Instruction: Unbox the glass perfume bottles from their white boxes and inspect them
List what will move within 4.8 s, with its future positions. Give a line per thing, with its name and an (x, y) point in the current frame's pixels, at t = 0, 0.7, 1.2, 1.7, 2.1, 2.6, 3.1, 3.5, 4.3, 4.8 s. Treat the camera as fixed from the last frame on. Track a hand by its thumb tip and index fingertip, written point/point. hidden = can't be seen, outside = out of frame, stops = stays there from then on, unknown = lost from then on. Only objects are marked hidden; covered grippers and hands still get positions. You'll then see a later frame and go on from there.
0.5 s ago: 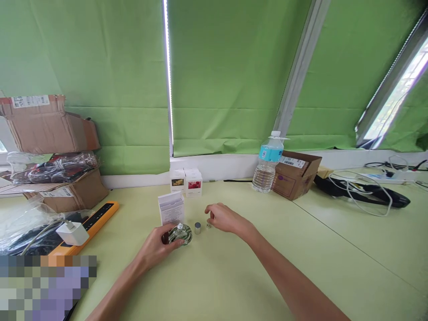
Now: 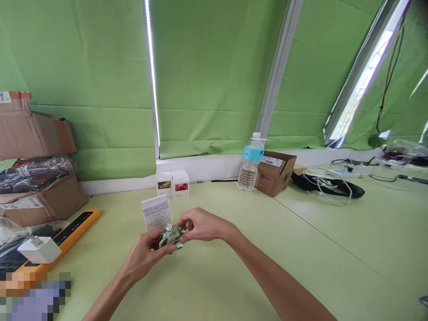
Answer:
round glass perfume bottle: (172, 236) (213, 201) (219, 201) (211, 192) (208, 188) stops
silver bottle cap: (184, 230) (184, 230) (184, 230) (184, 230) (184, 230) (185, 224) (215, 194) (214, 199) (211, 195) (209, 195)
left hand: (177, 245)/(175, 241) (171, 234)/(171, 242) stops
right hand: (180, 245)/(178, 235) (219, 204)/(217, 204) (224, 203)/(220, 201) (216, 193)/(212, 191) (212, 194)/(210, 191) (183, 231)/(182, 225) (214, 198)/(212, 198) (214, 202)/(214, 199) (211, 200)/(211, 193) (206, 208)/(205, 207)

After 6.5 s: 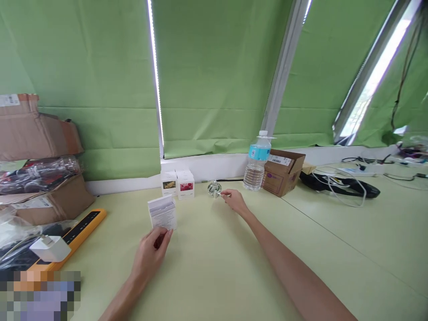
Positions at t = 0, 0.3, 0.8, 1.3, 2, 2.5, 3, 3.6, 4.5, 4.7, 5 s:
white perfume box with printed text: (163, 216) (163, 216) (168, 218) (173, 214) (177, 226) (175, 239) stops
white paper insert: hidden hidden (168, 212) (173, 202) (193, 188) (187, 216) (156, 213) (167, 215) (118, 219) (109, 223) (108, 222)
left hand: (173, 233)/(168, 241) (156, 223)/(143, 222) (166, 228)/(163, 218) (166, 228)/(164, 216) (170, 229)/(168, 219) (188, 244)/(175, 214) (146, 215)/(150, 214) (146, 218)/(145, 218) (111, 234)/(104, 218) (98, 243)/(97, 232) (105, 236)/(104, 235)
right hand: (223, 196)/(220, 195) (212, 193)/(209, 193) (183, 217)/(175, 211) (187, 201)/(184, 205) (214, 171)/(212, 175) (197, 187)/(192, 187) (181, 213)/(183, 217) (182, 211)/(182, 214) (178, 214)/(177, 214) (177, 217)/(175, 217) (178, 219)/(174, 221)

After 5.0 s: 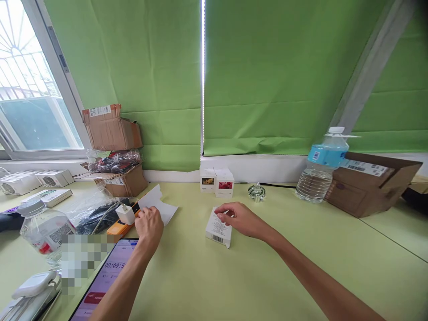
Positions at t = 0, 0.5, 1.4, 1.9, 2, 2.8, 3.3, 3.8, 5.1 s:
white perfume box with printed text: (219, 228) (219, 228) (213, 213) (178, 168) (175, 167) (169, 173) (168, 172) (167, 177) (167, 177)
left hand: (158, 214)/(157, 214) (175, 220)/(162, 218) (209, 223)/(206, 215) (178, 183)/(172, 179) (175, 179)/(169, 176) (170, 178)/(163, 178) (170, 176)/(156, 168) (188, 184)/(182, 172) (172, 214)/(160, 214)
right hand: (220, 214)/(215, 215) (225, 211)/(220, 211) (224, 211)/(215, 201) (219, 223)/(214, 224) stops

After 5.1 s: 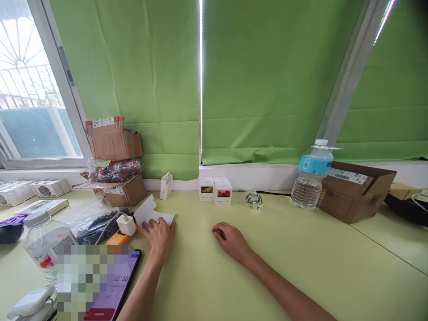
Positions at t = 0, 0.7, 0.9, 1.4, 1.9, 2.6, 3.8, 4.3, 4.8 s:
white perfume box with red picture: (223, 192) (223, 192) (223, 192) (223, 192) (223, 192) (223, 192) (224, 241) (223, 240) (220, 237)
left hand: (173, 224)/(160, 224) (202, 225)/(194, 217) (207, 233)/(200, 223) (207, 234)/(201, 224) (207, 235)/(201, 225) (206, 235)/(201, 225) (233, 259)/(222, 223) (229, 249)/(221, 225) (227, 250)/(216, 222)
right hand: (218, 233)/(213, 234) (217, 233)/(213, 233) (217, 226)/(216, 230) (215, 216)/(218, 224) (222, 201)/(222, 190) (229, 206)/(228, 190) (241, 240)/(219, 236) (224, 221)/(219, 213) (230, 235)/(239, 239)

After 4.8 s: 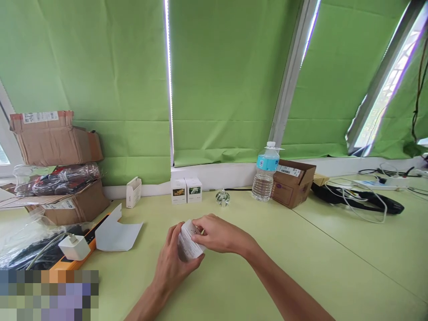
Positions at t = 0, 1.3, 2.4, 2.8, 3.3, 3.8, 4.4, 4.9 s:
white perfume box with red picture: (190, 241) (191, 245) (189, 238) (188, 239) (187, 239) (190, 243) (189, 251) (189, 252)
left hand: (197, 253)/(185, 225) (195, 259)/(186, 228) (195, 253)/(179, 227) (197, 256)/(177, 227) (197, 257)/(179, 227) (194, 255)/(182, 227) (193, 246)/(193, 232) (193, 245)/(186, 239)
right hand: (197, 238)/(206, 240) (210, 251)/(202, 254) (202, 224)/(203, 232) (194, 229)/(193, 232) (197, 240)/(195, 245) (205, 242)/(202, 248) (201, 241)/(204, 253) (203, 241)/(207, 244)

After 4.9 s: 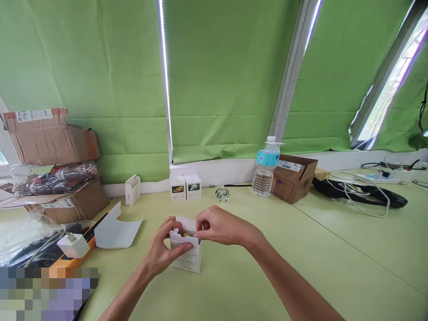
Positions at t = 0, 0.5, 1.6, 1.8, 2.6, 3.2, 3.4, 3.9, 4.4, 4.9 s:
white perfume box with red picture: (186, 250) (186, 247) (183, 238) (186, 238) (179, 233) (179, 234) (180, 232) (178, 231) (182, 233) (183, 232)
left hand: (191, 242)/(184, 236) (187, 247)/(171, 227) (188, 250)/(184, 235) (185, 246)/(184, 239) (168, 244)/(170, 229) (170, 244)/(172, 229) (171, 243)/(174, 225) (174, 239)/(175, 224) (180, 240)/(184, 222) (183, 240)/(186, 223)
right hand: (200, 238)/(204, 241) (196, 231)/(193, 235) (192, 239)/(201, 247) (196, 235)/(199, 241) (186, 235)/(182, 236) (186, 235)/(184, 240) (184, 235)/(184, 239) (187, 229)/(189, 235) (189, 232)/(190, 236) (195, 231)/(194, 235)

